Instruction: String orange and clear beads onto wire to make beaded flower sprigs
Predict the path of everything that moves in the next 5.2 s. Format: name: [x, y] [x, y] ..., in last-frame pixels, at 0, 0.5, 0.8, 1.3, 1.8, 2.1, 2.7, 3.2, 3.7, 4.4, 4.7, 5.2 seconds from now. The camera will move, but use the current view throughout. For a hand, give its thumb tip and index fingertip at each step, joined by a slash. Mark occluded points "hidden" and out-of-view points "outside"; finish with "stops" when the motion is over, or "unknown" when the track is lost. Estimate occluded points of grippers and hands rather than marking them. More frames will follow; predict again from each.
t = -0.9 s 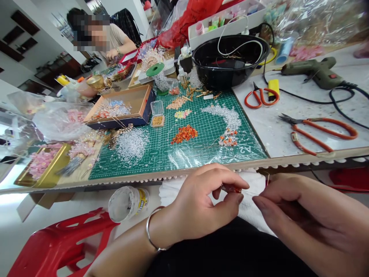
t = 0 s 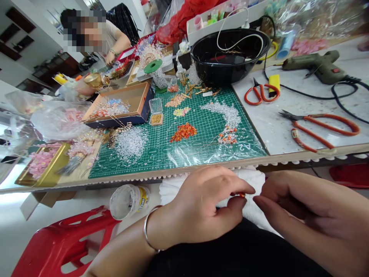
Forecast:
orange and clear beaded wire sprig: [239, 195] [238, 194] [239, 195] [236, 195] [234, 193] [232, 194] [224, 195] [221, 192] [227, 191] [238, 194] [240, 196] [242, 196]
left hand: [244, 197]/[259, 198] [244, 200]/[259, 197] [240, 199]/[256, 196] [242, 203]/[250, 196] [251, 214]/[242, 193] [250, 216]/[242, 193] [249, 218]/[241, 195] [243, 203]/[242, 191] [238, 202]/[232, 181] [237, 192]/[234, 193] [239, 196]/[236, 197] [241, 199]/[238, 198]
right hand: [261, 198]/[273, 215] [261, 201]/[268, 212] [261, 203]/[269, 216] [259, 201]/[269, 217] [250, 199]/[263, 215] [246, 196]/[263, 209] [254, 205]/[261, 218] [245, 203]/[243, 206] [243, 198]/[248, 212] [257, 199]/[264, 214] [250, 195]/[260, 214] [250, 187]/[258, 203]

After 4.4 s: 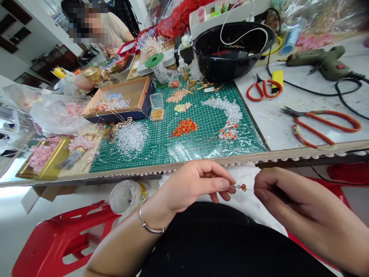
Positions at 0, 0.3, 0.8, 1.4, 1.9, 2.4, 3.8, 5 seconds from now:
orange and clear beaded wire sprig: [239, 187] [241, 189] [242, 189] [245, 191] [245, 192] [243, 194] [234, 187] [235, 190]
left hand: [237, 184]/[235, 185] [240, 189]/[237, 189] [242, 191]/[238, 190] [243, 195]/[240, 192] [242, 196]/[239, 193] [242, 196]/[236, 193] [236, 186]/[231, 179] [244, 206]/[234, 188]
right hand: [257, 192]/[264, 206] [250, 188]/[260, 206] [250, 180]/[257, 196] [249, 185]/[252, 196] [249, 185]/[254, 199] [256, 194]/[253, 197] [247, 196]/[246, 201] [245, 190]/[242, 195]

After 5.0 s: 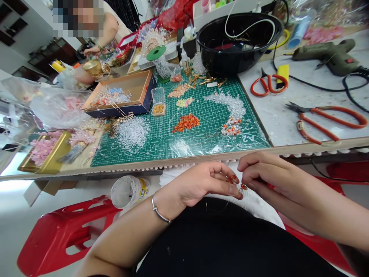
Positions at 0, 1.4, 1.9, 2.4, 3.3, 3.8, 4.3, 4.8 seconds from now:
orange and clear beaded wire sprig: [238, 183] [224, 153] [223, 152] [233, 166] [241, 179] [241, 179] [218, 148] [216, 149]
left hand: [247, 199]/[237, 182] [229, 158]/[221, 155] [230, 157]/[220, 155] [242, 174]/[228, 166] [254, 191]/[239, 178] [253, 191]/[239, 177] [229, 152]/[218, 150] [225, 150]/[213, 149]

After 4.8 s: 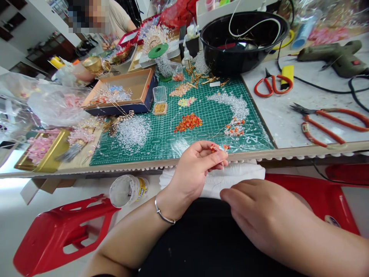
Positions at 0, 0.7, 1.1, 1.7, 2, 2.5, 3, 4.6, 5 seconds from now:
orange and clear beaded wire sprig: [220, 150] [210, 137] [223, 145] [227, 153] [231, 173] [242, 175] [246, 181] [254, 175] [250, 197]
left hand: [230, 152]/[217, 150] [219, 139]/[207, 140] [236, 148]/[219, 146] [239, 157]/[224, 152] [242, 182]/[233, 174] [251, 187]/[241, 185] [249, 186]/[241, 191] [263, 184]/[247, 189] [252, 201]/[244, 206]
right hand: [236, 199]/[231, 211] [256, 202]/[245, 215] [273, 195]/[263, 196] [234, 170]/[239, 183] [237, 174]/[236, 187] [245, 178]/[247, 189] [251, 186]/[248, 191] [248, 174]/[242, 176] [249, 181]/[253, 195]

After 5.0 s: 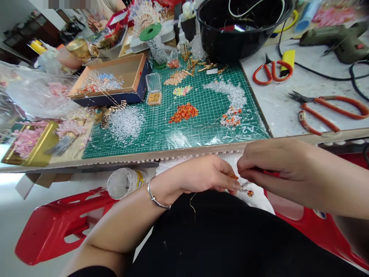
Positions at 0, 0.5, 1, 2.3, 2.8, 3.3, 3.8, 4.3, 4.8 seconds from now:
orange and clear beaded wire sprig: [243, 185] [238, 166] [242, 163] [234, 168] [231, 175] [248, 171] [238, 184] [223, 160] [157, 166]
left hand: [245, 189]/[237, 194] [245, 171]/[228, 174] [245, 168]/[235, 173] [231, 174]/[221, 178] [223, 160]/[215, 167] [232, 180]/[230, 187] [235, 172]/[230, 177] [217, 166]/[220, 162] [147, 167]/[162, 166]
right hand: [243, 169]/[246, 183] [255, 175]/[239, 173] [253, 168]/[242, 173] [232, 170]/[234, 182] [223, 176]/[234, 186] [244, 169]/[246, 180] [226, 179]/[237, 182] [223, 157]/[226, 172] [183, 124]/[184, 129]

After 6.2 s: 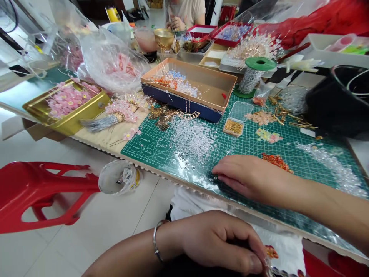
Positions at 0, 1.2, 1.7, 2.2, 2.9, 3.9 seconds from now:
orange and clear beaded wire sprig: [269, 261] hidden outside outside outside outside

